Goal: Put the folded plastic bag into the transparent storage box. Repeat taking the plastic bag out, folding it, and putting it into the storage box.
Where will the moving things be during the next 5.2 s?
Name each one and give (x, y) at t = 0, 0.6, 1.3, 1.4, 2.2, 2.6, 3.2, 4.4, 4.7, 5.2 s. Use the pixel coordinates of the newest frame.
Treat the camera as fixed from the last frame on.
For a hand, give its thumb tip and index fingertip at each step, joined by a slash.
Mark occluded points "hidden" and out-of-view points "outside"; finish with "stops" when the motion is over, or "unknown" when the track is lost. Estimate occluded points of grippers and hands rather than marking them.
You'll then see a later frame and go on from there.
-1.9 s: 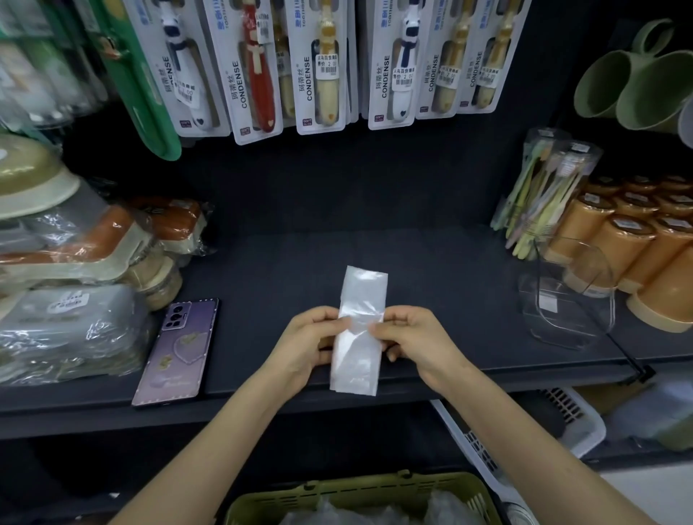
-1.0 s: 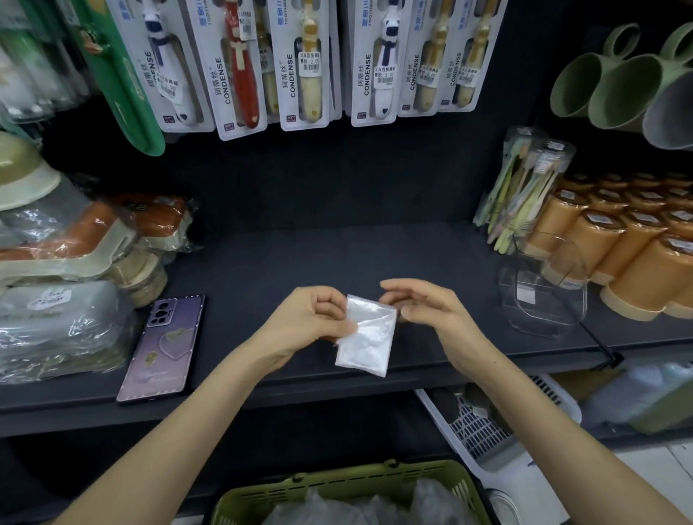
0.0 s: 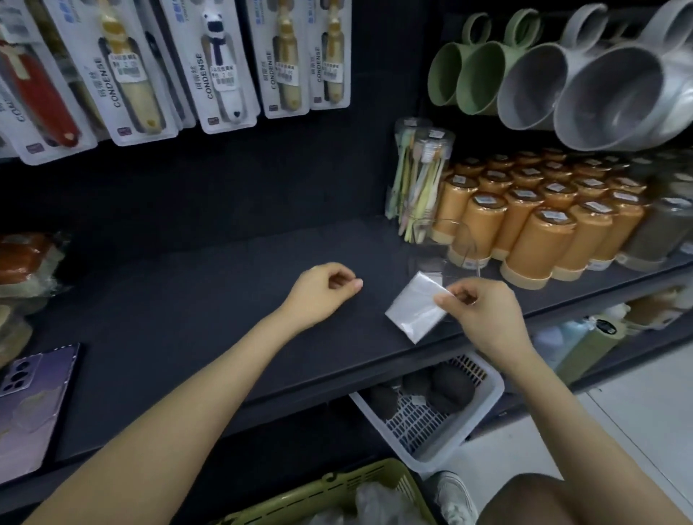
folded translucent plastic bag: (418, 306) (437, 312) (409, 306) (409, 302) (370, 311) (365, 313) (359, 308) (350, 270) stops
transparent storage box: (444, 258) (434, 264) (378, 286) (376, 285) (348, 300) (339, 304) (335, 298) (323, 252) stops
left hand: (362, 281)/(357, 278) (408, 229)/(404, 226) (377, 297)/(383, 231) (370, 306)/(388, 240) (343, 340)/(333, 244) (335, 344)/(322, 248) (333, 337)/(315, 245) (287, 316)/(264, 261) (227, 413)/(217, 365) (229, 420)/(234, 370)
right hand: (434, 294)/(442, 306) (454, 295)/(456, 301) (419, 293)/(425, 299) (419, 291)/(424, 296) (397, 317)/(395, 308) (358, 348)/(376, 318) (349, 319)/(371, 287) (387, 340)/(399, 325) (324, 468)/(337, 470) outside

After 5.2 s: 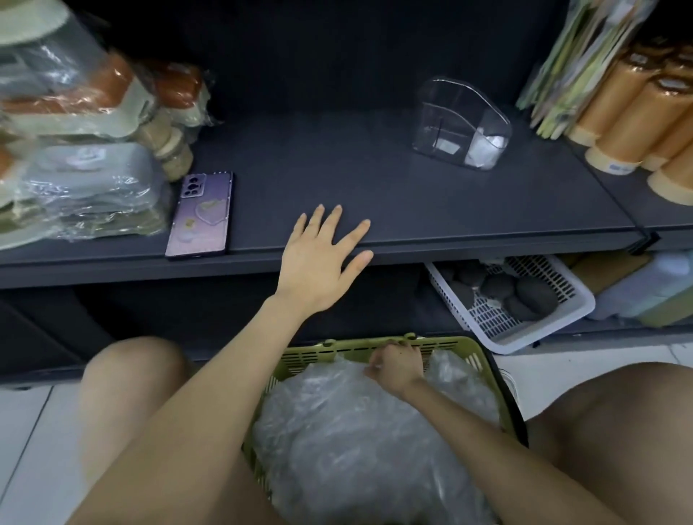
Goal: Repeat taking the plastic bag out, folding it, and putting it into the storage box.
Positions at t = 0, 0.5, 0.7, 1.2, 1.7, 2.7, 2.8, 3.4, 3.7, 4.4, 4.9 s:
translucent plastic bag with handles: (374, 406) (411, 327) (435, 310) (424, 260) (395, 258) (362, 282) (351, 273) (353, 268) (362, 284) (322, 244) (274, 240)
left hand: (368, 249)/(364, 218) (395, 287)/(388, 252) (397, 273)/(386, 248) (396, 214)/(399, 229) (359, 205)/(371, 184) (369, 232)/(352, 176) (360, 246)/(334, 167) (249, 188)/(244, 173) (272, 152)/(251, 127) (243, 115)/(243, 126) (147, 99)/(143, 109)
right hand: (363, 363)/(369, 361) (436, 257)/(441, 267) (455, 231)/(455, 228) (435, 282)/(447, 267) (412, 189)/(414, 151) (392, 178)/(402, 185) (418, 173)/(426, 180) (473, 180)/(471, 148) (447, 172)/(442, 138) (436, 249)/(420, 190) (384, 228)/(395, 229)

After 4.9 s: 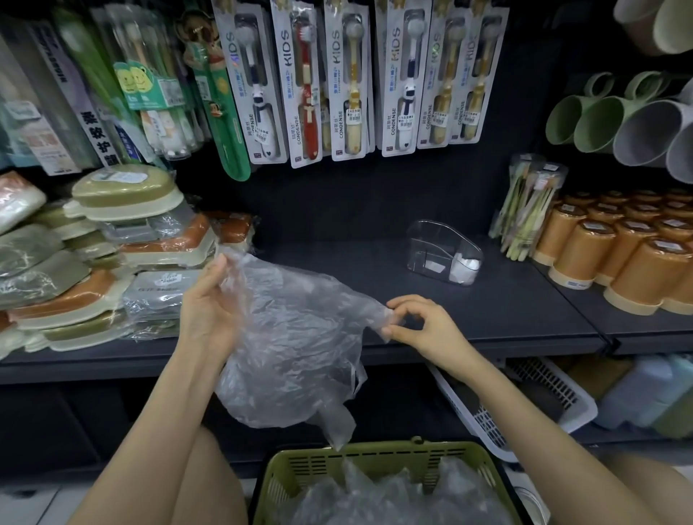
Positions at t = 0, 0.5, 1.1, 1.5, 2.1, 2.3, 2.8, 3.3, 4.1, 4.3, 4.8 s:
translucent plastic bag with handles: (298, 341) (324, 338) (330, 343) (357, 320) (377, 305) (377, 310) (381, 310) (356, 299) (373, 300) (373, 304) (378, 310)
left hand: (231, 253)/(226, 258) (236, 264)/(234, 267) (243, 269)/(248, 269) (282, 249)/(284, 259) (308, 305)/(304, 324) (316, 315)/(315, 332) (317, 330)/(320, 333) (283, 316)/(286, 324) (285, 321)/(289, 322) (289, 318)/(292, 321) (302, 323)/(300, 330)
right hand: (381, 333)/(389, 333) (447, 311)/(459, 317) (447, 293)/(447, 288) (476, 232)/(488, 218) (394, 317)/(401, 301) (392, 317)/(397, 303) (402, 315)/(404, 301) (423, 327)/(435, 310) (460, 312)/(464, 299) (466, 301)/(464, 307) (480, 308)/(485, 316)

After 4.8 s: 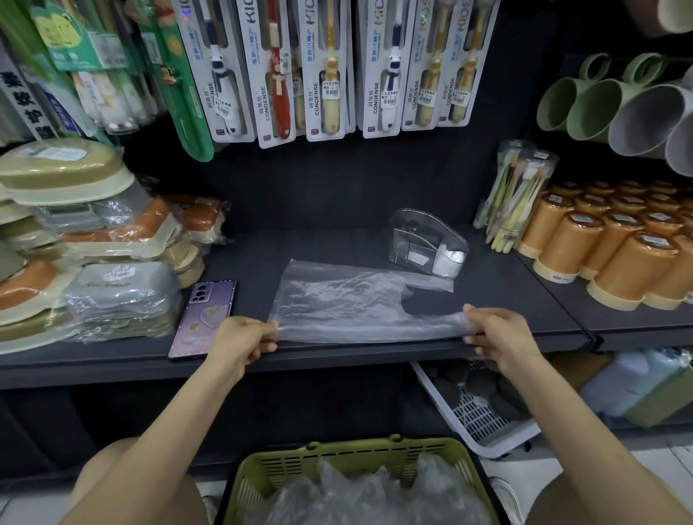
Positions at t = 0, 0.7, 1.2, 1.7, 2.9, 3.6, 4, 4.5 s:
translucent plastic bag with handles: (357, 306) (339, 314) (338, 321) (337, 309) (331, 312) (338, 318) stops
left hand: (275, 321)/(272, 329) (276, 335)/(279, 330) (302, 289)/(298, 269) (306, 318)/(308, 290) (270, 302)/(270, 304) (307, 317)/(301, 290) (309, 320)/(298, 287) (315, 326)/(305, 290)
right hand: (464, 305)/(469, 312) (313, 314)/(312, 279) (364, 293)/(361, 272) (315, 325)/(317, 299) (350, 291)/(355, 301) (342, 298)/(354, 309) (376, 295)/(373, 287) (341, 299)/(344, 287)

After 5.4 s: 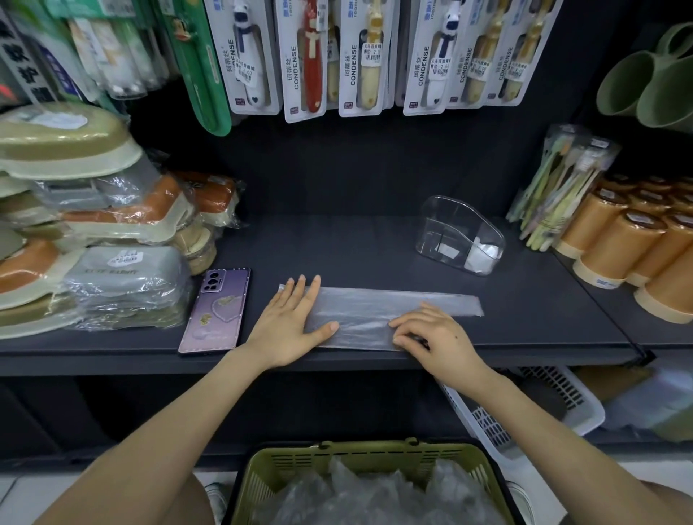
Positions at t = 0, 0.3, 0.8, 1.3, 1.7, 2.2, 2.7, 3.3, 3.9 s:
translucent plastic bag with handles: (368, 317) (367, 318) (364, 306) (357, 300) (359, 300) (362, 300) (361, 300) (376, 301) (383, 324)
left hand: (340, 324)/(314, 272) (329, 318)/(327, 292) (316, 307)/(317, 318) (317, 286)/(312, 300) (298, 276)/(291, 279) (327, 297)/(321, 277) (337, 303)/(328, 276) (336, 306)/(329, 276) (382, 348)/(387, 314)
right hand: (394, 333)/(395, 340) (389, 339)/(389, 341) (387, 303)/(390, 312) (383, 288)/(390, 298) (385, 289)/(389, 298) (385, 288)/(392, 299) (373, 278)/(371, 263) (428, 279)/(429, 261) (431, 346)/(443, 344)

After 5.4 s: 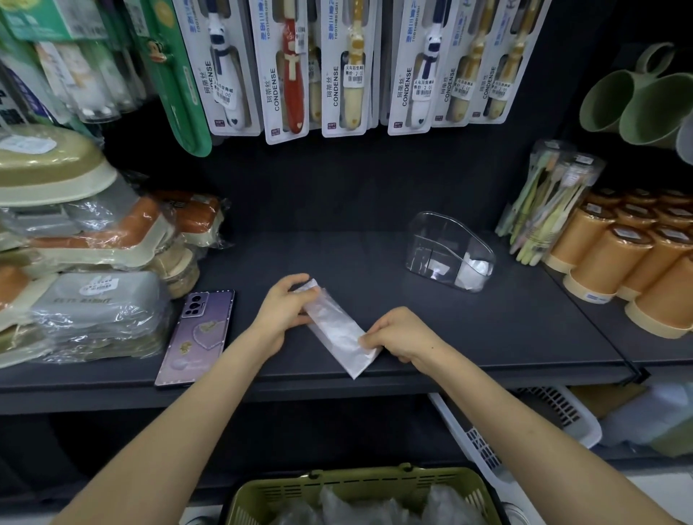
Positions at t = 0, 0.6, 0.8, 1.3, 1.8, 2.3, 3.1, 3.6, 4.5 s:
translucent plastic bag with handles: (338, 329) (350, 339) (355, 340) (366, 337) (359, 336) (356, 332) (375, 330) (386, 344) (418, 324)
left hand: (317, 289)/(312, 277) (349, 317)/(354, 301) (361, 332)/(363, 305) (354, 327)/(353, 300) (328, 328)/(336, 300) (320, 304)/(314, 289) (366, 333)/(377, 324) (355, 297)/(381, 324) (428, 337)/(420, 315)
right hand: (366, 345)/(377, 345) (374, 343)/(385, 330) (381, 340)/(383, 338) (382, 335)/(375, 310) (421, 324)/(419, 328) (402, 318)/(408, 325) (386, 323)/(382, 318) (405, 318)/(396, 309) (435, 301)/(432, 309)

